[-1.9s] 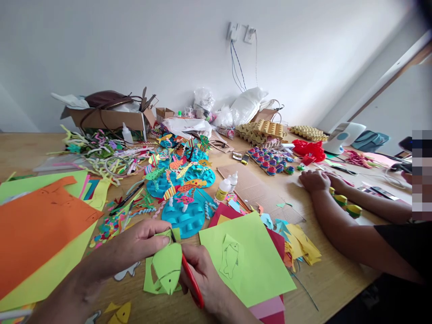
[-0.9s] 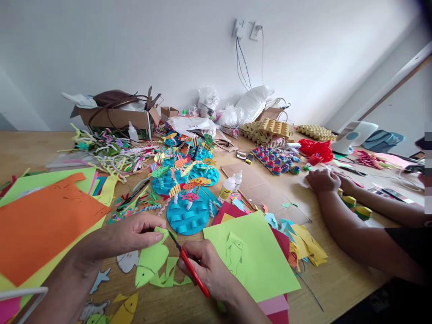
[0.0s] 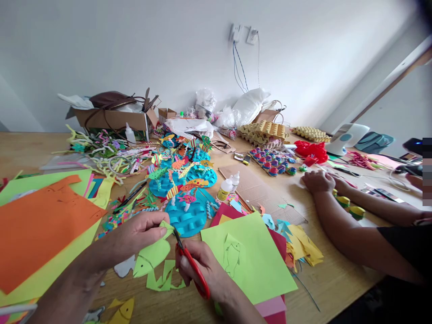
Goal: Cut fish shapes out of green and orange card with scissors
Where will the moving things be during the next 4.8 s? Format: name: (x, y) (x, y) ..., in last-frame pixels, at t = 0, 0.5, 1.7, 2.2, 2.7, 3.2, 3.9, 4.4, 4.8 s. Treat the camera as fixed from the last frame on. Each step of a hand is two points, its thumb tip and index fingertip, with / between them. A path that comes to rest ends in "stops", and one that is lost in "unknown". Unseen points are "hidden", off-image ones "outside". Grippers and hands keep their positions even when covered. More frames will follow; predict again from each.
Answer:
red-handled scissors: (190, 261) (189, 261) (189, 261) (196, 249) (195, 252) stops
green card fish cutout: (152, 255) (153, 256) (151, 256) (166, 227) (163, 218) (163, 222) stops
left hand: (166, 229)/(159, 238) (168, 232)/(156, 240) (167, 231)/(159, 241) (168, 220)/(172, 221) (178, 218)/(170, 234) (181, 220)/(172, 233) (182, 220)/(175, 232) (179, 219)/(172, 236) (181, 220)/(173, 238)
right hand: (179, 255)/(185, 272) (179, 255)/(185, 274) (175, 256)/(187, 272) (186, 242)/(190, 264) (188, 238)/(188, 263) (187, 241)/(182, 262) (187, 241)/(186, 260) (187, 242)/(186, 264) (186, 244)/(186, 265)

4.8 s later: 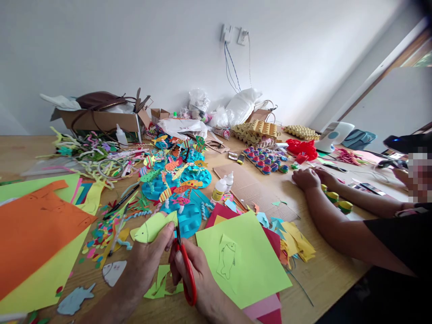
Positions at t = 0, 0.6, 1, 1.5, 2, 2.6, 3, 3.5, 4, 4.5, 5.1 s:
green card fish cutout: (154, 227) (155, 226) (154, 222) (153, 219) (153, 218) (155, 219) (156, 220) (156, 221) (159, 233) (162, 246) (162, 250)
left hand: (173, 224)/(165, 243) (173, 223)/(167, 242) (172, 221)/(162, 239) (169, 222)/(158, 240) (164, 224)/(152, 243) (167, 227)/(154, 245) (169, 228)/(156, 245) (171, 225)/(159, 244) (166, 217)/(161, 225) (171, 225)/(162, 236) (172, 226)/(163, 236)
right hand: (177, 249)/(179, 271) (176, 246)/(179, 266) (171, 247)/(179, 270) (170, 251)/(179, 272) (170, 256)/(181, 272) (168, 254)/(181, 271) (171, 252)/(184, 270) (171, 251)/(185, 270) (170, 248)/(181, 268) (175, 247)/(179, 271) (175, 248)/(178, 271)

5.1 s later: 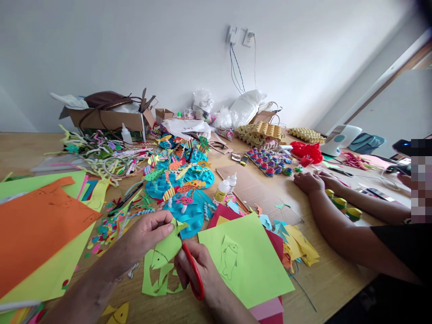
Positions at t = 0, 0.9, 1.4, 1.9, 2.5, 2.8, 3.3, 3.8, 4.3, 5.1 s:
red-handled scissors: (191, 263) (187, 265) (187, 268) (187, 270) (183, 270) (191, 281) (203, 299) (203, 293) (202, 284) (203, 287)
green card fish cutout: (166, 248) (162, 250) (158, 255) (150, 258) (133, 269) (127, 285) (114, 315) (115, 307) (122, 298) (124, 303)
left hand: (176, 224)/(167, 234) (173, 226)/(164, 237) (171, 231)/(162, 241) (168, 235)/(155, 243) (160, 245)/(141, 248) (157, 263)/(142, 265) (155, 291)/(137, 287) (152, 290)/(135, 286) (153, 284)/(141, 279) (151, 286)/(141, 283)
right hand: (179, 246)/(181, 269) (175, 256)/(184, 276) (172, 255)/(183, 277) (168, 258)/(182, 279) (168, 271)/(186, 288) (178, 284)/(202, 298) (185, 304)/(209, 312) (185, 304)/(208, 309) (185, 299)/(210, 299) (190, 306)/(207, 305)

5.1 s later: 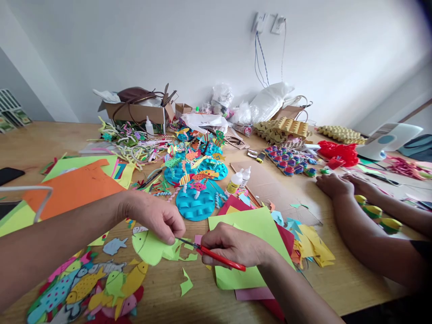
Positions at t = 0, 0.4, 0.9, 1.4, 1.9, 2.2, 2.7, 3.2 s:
red-handled scissors: (211, 253) (209, 254) (217, 259) (249, 248) (289, 246) (274, 249) (256, 239) (256, 238)
green card fish cutout: (151, 247) (151, 247) (125, 255) (113, 290) hidden hidden hidden hidden
small green card with fish drawing: (236, 230) (236, 230) (236, 230) (236, 230) (236, 230) (236, 230) (245, 240) (251, 242)
left hand: (169, 243)/(162, 238) (168, 245)/(163, 238) (137, 253)/(135, 253) (137, 272)/(149, 267) (211, 244)/(215, 233) (222, 238)/(221, 224) (239, 229)/(237, 218) (250, 236)/(249, 228)
right hand: (199, 263)/(213, 268) (198, 262)/(213, 268) (205, 254)/(221, 268) (236, 242)/(243, 261) (278, 248)/(291, 258) (265, 252)/(275, 258) (250, 242)/(257, 247) (250, 241)/(255, 245)

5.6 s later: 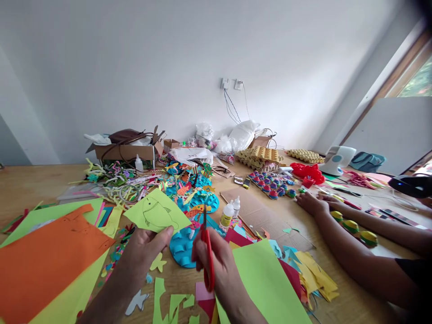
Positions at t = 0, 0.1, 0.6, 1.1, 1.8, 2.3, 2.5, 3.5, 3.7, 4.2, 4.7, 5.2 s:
red-handled scissors: (207, 245) (198, 268) (194, 273) (196, 274) (199, 275) (201, 277) (200, 278) (205, 280) (205, 280) (204, 283) (203, 287) (203, 289)
small green card with fish drawing: hidden (157, 214) (162, 221) (164, 223) (166, 223) (168, 222) (169, 219) (175, 223) (176, 224) (175, 225) (178, 228) (177, 231)
right hand: (193, 241)/(196, 256) (188, 254)/(192, 276) (184, 258)/(186, 281) (185, 256)/(192, 282) (192, 262)/(187, 285) (192, 264)/(189, 288) (193, 264)/(192, 292) (198, 266)/(190, 289) (197, 267)/(190, 292) (197, 273)/(197, 300) (193, 276)/(201, 306) (191, 281)/(207, 306)

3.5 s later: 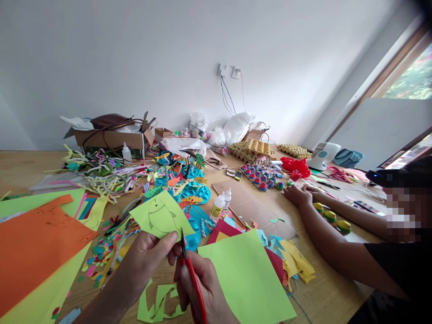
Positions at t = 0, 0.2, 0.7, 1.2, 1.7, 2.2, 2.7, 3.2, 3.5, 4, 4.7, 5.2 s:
red-handled scissors: (192, 274) (192, 275) (191, 277) (190, 282) (190, 283) (188, 285) (189, 284) (195, 283) stops
small green card with fish drawing: (161, 216) (162, 217) (162, 218) (164, 221) (164, 224) (165, 230) (167, 228) (173, 226) (173, 226) (174, 227) stops
left hand: (180, 233)/(177, 254) (178, 234)/(177, 254) (178, 237)/(178, 254) (175, 243)/(180, 254) (172, 239)/(169, 253) (171, 244)/(176, 247) (172, 237)/(170, 243) (183, 231)/(182, 239) stops
right hand: (185, 261)/(176, 283) (184, 263)/(176, 286) (184, 269)/(183, 294) (179, 272)/(187, 300) (178, 276)/(194, 299) (175, 279)/(191, 303) (177, 276)/(192, 299) (183, 266)/(179, 296) (184, 265)/(179, 292) (186, 264)/(182, 291) (187, 261)/(187, 291) (186, 264)/(188, 296)

